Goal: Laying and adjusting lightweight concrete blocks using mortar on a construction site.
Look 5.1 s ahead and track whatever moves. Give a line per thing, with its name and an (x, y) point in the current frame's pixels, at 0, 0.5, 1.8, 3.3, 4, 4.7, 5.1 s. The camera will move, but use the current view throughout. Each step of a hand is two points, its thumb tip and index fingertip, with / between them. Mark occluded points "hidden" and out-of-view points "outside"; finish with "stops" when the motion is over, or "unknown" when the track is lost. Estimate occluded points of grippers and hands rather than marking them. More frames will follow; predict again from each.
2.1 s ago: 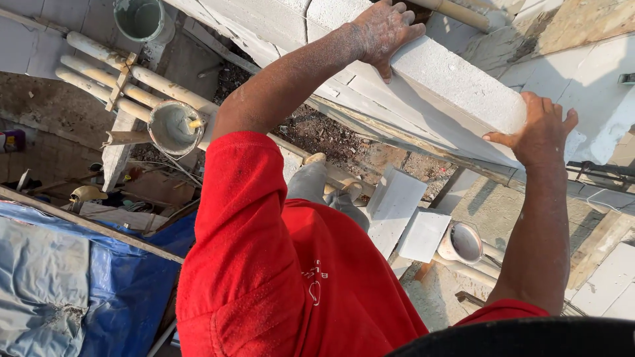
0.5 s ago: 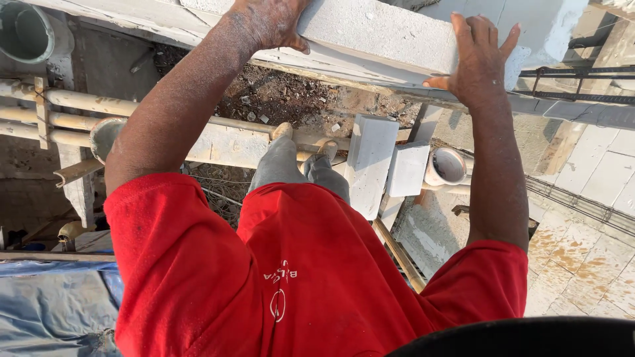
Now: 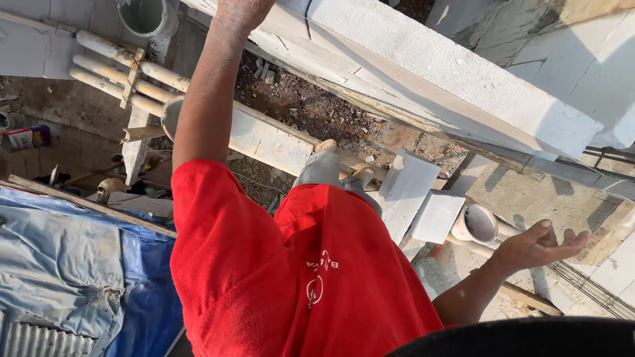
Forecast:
hatchet with wooden handle: hidden hidden (623, 196) (469, 134) (490, 144) (503, 187) (522, 162)
right hand: (549, 224)/(586, 233) (480, 236)/(498, 234) (564, 205)/(576, 205) (456, 169)/(474, 152) (470, 180)/(496, 167) (477, 206)/(499, 201) (490, 178)/(512, 175)

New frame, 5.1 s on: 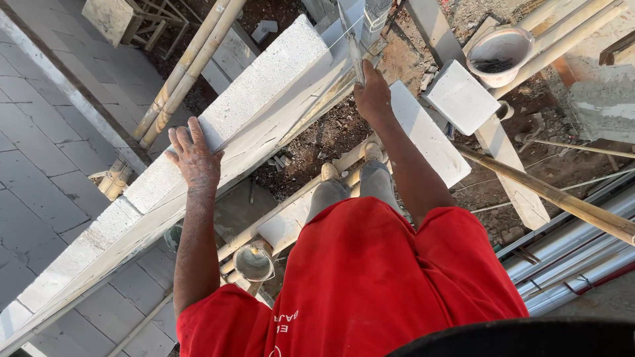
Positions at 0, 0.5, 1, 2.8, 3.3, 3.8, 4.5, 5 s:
hatchet with wooden handle: (353, 48) (346, 63) (360, 103) (442, 178) (437, 174) (436, 174) (469, 192) (426, 143)
short white concrete block: (461, 97) (461, 97) (461, 97) hidden hidden (459, 126) (428, 135) (412, 133)
left hand: (221, 155)/(191, 118) (222, 155)/(192, 118) (226, 159)/(191, 120) (422, 120)/(417, 115) unknown
right hand: (356, 85)/(365, 60) (355, 92)/(360, 66) (366, 136)/(375, 116) (430, 185)/(435, 187) (425, 180)/(431, 180) (425, 179)/(432, 179) (455, 197)/(459, 196) (420, 153)/(426, 151)

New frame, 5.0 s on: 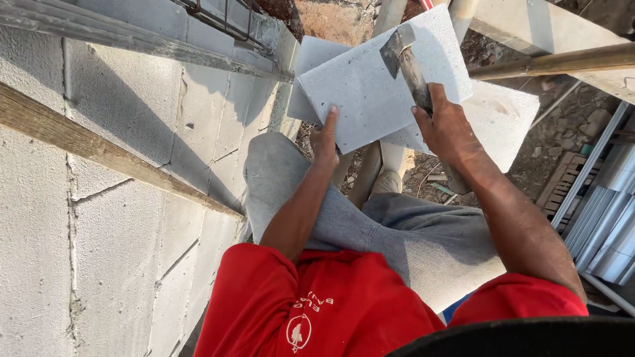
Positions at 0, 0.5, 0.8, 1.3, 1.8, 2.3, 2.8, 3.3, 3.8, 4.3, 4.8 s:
hatchet with wooden handle: (415, 79) (405, 80) (400, 80) (402, 82) (405, 68) (409, 69) (425, 105) (441, 155) (486, 143) (450, 126) (423, 106)
short white concrete block: (382, 81) (395, 86) (418, 97) (427, 76) (420, 75) (402, 83) (394, 92) (395, 96) (386, 100) stops
left hand: (334, 110)/(334, 115) (338, 111)/(332, 123) (340, 113)/(325, 127) (337, 112)/(328, 121) (337, 115)/(329, 123) (343, 115)/(332, 128) (341, 117)/(329, 130) (340, 117)/(326, 131) (343, 117)/(329, 130) stops
right hand: (418, 109)/(427, 95) (407, 107)/(418, 89) (405, 113)/(414, 67) (409, 117)/(423, 72) (408, 107)/(424, 61) (412, 100)/(429, 60) (430, 138)/(445, 100) (447, 187)/(461, 154) (455, 183)/(482, 173) (436, 153)/(455, 148) (420, 134)/(433, 134)

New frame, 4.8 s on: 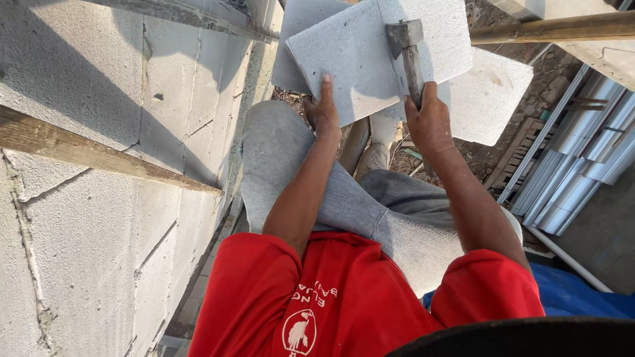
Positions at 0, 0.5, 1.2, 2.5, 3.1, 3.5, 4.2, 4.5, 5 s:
hatchet with wooden handle: (411, 64) (417, 37) (411, 81) (394, 30) (476, 88) (464, 96) (415, 59) (454, 68) (415, 52)
short white concrete block: (377, 58) (380, 53) (377, 55) (370, 55) (386, 53) (386, 49) (382, 38) (379, 33) (376, 34)
left hand: (328, 77)/(312, 93) (329, 76)/(312, 93) (327, 74)/(310, 92) (322, 77)/(302, 97) (332, 89)/(339, 95) (312, 106)/(334, 114) (341, 129)/(299, 91) (336, 124)/(294, 87) (335, 123)/(293, 87)
right hand: (407, 97)/(419, 96) (403, 77)/(416, 71) (408, 114)/(423, 110) (392, 61)/(406, 57) (473, 121)/(489, 115) (457, 130)/(477, 114) (424, 101)/(444, 90) (443, 106)/(472, 89) (431, 93)/(452, 83)

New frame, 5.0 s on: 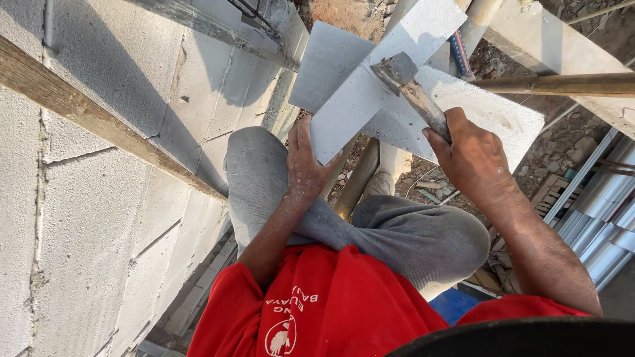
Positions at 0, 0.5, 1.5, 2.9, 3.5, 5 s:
hatchet with wooden handle: (417, 97) (497, 50) (458, 68) (420, 99) (449, 153) (454, 144)
short white concrete block: (385, 79) (382, 78) (394, 98) (397, 104) stops
left hand: (341, 153)/(305, 116) (344, 154)/(310, 121) (339, 129)/(334, 129) (344, 128)/(332, 127) (345, 127)/(332, 125) (349, 134)/(334, 122)
right hand: (429, 135)/(448, 128) (465, 56)/(479, 36) (444, 87)/(456, 79) (428, 130)/(442, 125) (457, 182)/(471, 181) (439, 158)/(453, 156)

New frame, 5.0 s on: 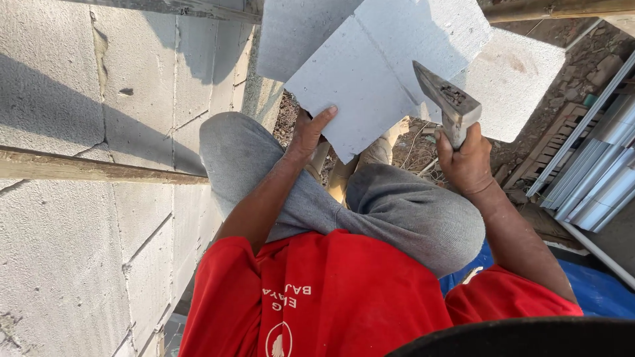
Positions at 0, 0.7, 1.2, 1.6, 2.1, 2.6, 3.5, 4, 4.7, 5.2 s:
hatchet with wooden handle: (453, 111) (406, 64) (403, 58) (533, 95) (492, 70) (443, 77) (435, 136) (436, 147) (434, 154) (483, 137)
short white concrete block: (387, 67) (384, 64) (384, 59) (382, 58) (333, 101) (273, 39) hidden hidden hidden outside
left hand: (334, 112)/(317, 95) (334, 109)/(318, 94) (334, 111)/(320, 95) (333, 108)/(315, 95) (315, 120)/(303, 101) (260, 89)/(208, 60) unknown
right hand: (437, 129)/(453, 124) (414, 97)/(430, 97) (409, 90)/(426, 89) (462, 97)/(475, 88) (469, 109)/(484, 113) (442, 120)/(457, 99) (435, 162)/(436, 153) (433, 170)/(433, 158) (428, 174)/(430, 163) (465, 158)/(473, 152)

